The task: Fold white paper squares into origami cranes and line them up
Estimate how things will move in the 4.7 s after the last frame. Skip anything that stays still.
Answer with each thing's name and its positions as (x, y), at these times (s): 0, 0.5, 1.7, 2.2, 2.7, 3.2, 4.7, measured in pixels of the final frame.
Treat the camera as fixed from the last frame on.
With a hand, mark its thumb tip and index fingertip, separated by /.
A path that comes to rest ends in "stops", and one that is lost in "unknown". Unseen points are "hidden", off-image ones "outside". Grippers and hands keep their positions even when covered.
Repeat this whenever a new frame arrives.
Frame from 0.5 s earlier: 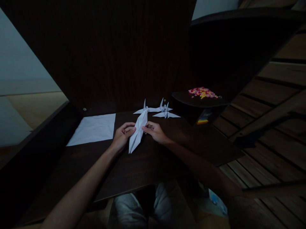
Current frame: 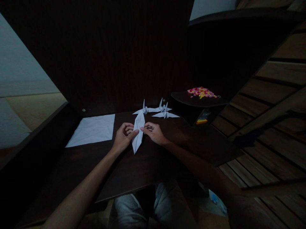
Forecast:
partly folded white paper crane: (139, 132) (140, 135) (140, 132) (140, 132) (141, 128) (138, 130) (132, 127)
left hand: (139, 131)/(134, 127) (142, 135)/(139, 128) (139, 130)/(137, 128) (138, 129)/(139, 127) (140, 130)/(139, 127) (140, 131)/(138, 125) (132, 128)/(131, 125)
right hand: (140, 129)/(143, 130) (143, 125)/(145, 133) (143, 129)/(143, 129) (140, 131)/(143, 128) (140, 131)/(147, 120) (140, 130)/(142, 126) (137, 132)/(141, 130)

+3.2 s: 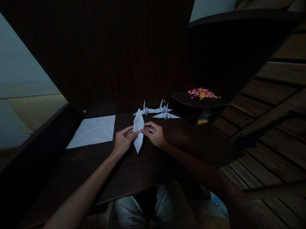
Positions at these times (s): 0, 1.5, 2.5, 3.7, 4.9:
partly folded white paper crane: (139, 131) (133, 128) (127, 125) (134, 129) (142, 140)
left hand: (140, 132)/(138, 126) (133, 129)/(132, 126) (135, 130)/(128, 120) (134, 129)/(135, 127) (142, 133)/(143, 135)
right hand: (140, 131)/(143, 127) (137, 133)/(142, 131) (136, 135)/(138, 136) (141, 128)/(142, 133) (141, 129)/(143, 134)

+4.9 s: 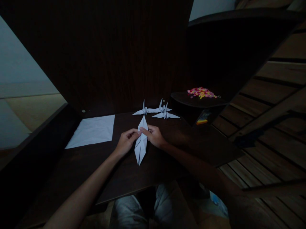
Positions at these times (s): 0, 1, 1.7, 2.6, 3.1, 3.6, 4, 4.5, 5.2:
partly folded white paper crane: (142, 140) (139, 139) (138, 137) (140, 134) (140, 132) (138, 132) stops
left hand: (141, 133)/(142, 135) (137, 130)/(137, 130) (134, 128)/(134, 127) (140, 134)/(136, 124) (139, 133)/(133, 123) (138, 130)/(135, 127) (140, 134)/(136, 125) (140, 135)/(136, 123) (139, 137)/(137, 123)
right hand: (141, 129)/(143, 134) (141, 129)/(143, 131) (139, 132)/(140, 126) (141, 131)/(139, 124) (141, 130)/(140, 122) (140, 130)/(139, 126) (141, 132)/(140, 123) stops

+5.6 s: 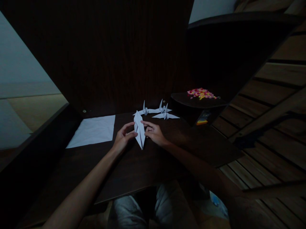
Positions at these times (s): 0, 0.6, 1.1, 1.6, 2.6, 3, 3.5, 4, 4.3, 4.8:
left hand: (138, 133)/(135, 123) (138, 132)/(133, 126) (138, 130)/(133, 127) (137, 130)/(133, 128) (139, 132)/(134, 130) (138, 131)/(133, 129) (140, 132)/(135, 135) (140, 132)/(137, 136) (139, 132)/(137, 136) (137, 129)/(138, 130)
right hand: (144, 134)/(140, 122) (141, 131)/(141, 124) (141, 129)/(143, 126) (140, 130)/(143, 126) (140, 132)/(144, 128) (141, 131)/(144, 127) (140, 133)/(143, 130) (140, 132)/(143, 129) (140, 131)/(142, 130) (139, 132)/(139, 131)

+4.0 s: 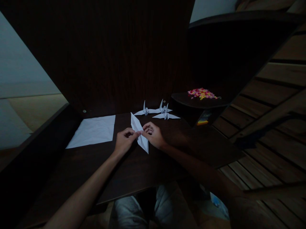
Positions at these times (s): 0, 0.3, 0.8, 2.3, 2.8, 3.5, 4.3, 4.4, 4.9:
left hand: (140, 133)/(137, 136) (140, 132)/(137, 137) (137, 130)/(139, 130) (138, 130)/(139, 131) (138, 130)/(138, 131) (134, 133)/(137, 129) (134, 135)/(137, 128) stops

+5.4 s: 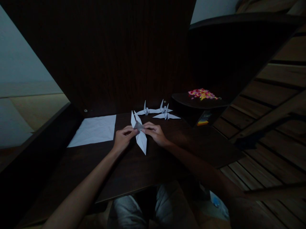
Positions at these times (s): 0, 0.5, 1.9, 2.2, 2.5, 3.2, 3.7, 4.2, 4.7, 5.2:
partly folded white paper crane: (140, 132) (141, 133) (140, 131) (140, 131) (139, 132) (140, 133) (140, 135) (139, 139) (138, 142) (142, 146)
left hand: (139, 130)/(138, 132) (139, 131)/(137, 134) (139, 134)/(137, 133) (138, 133)/(137, 132) (137, 132)/(137, 132) (140, 131)/(138, 131) (138, 131)/(138, 124) (138, 130)/(137, 123) (137, 129)/(136, 128) (141, 132)/(141, 126)

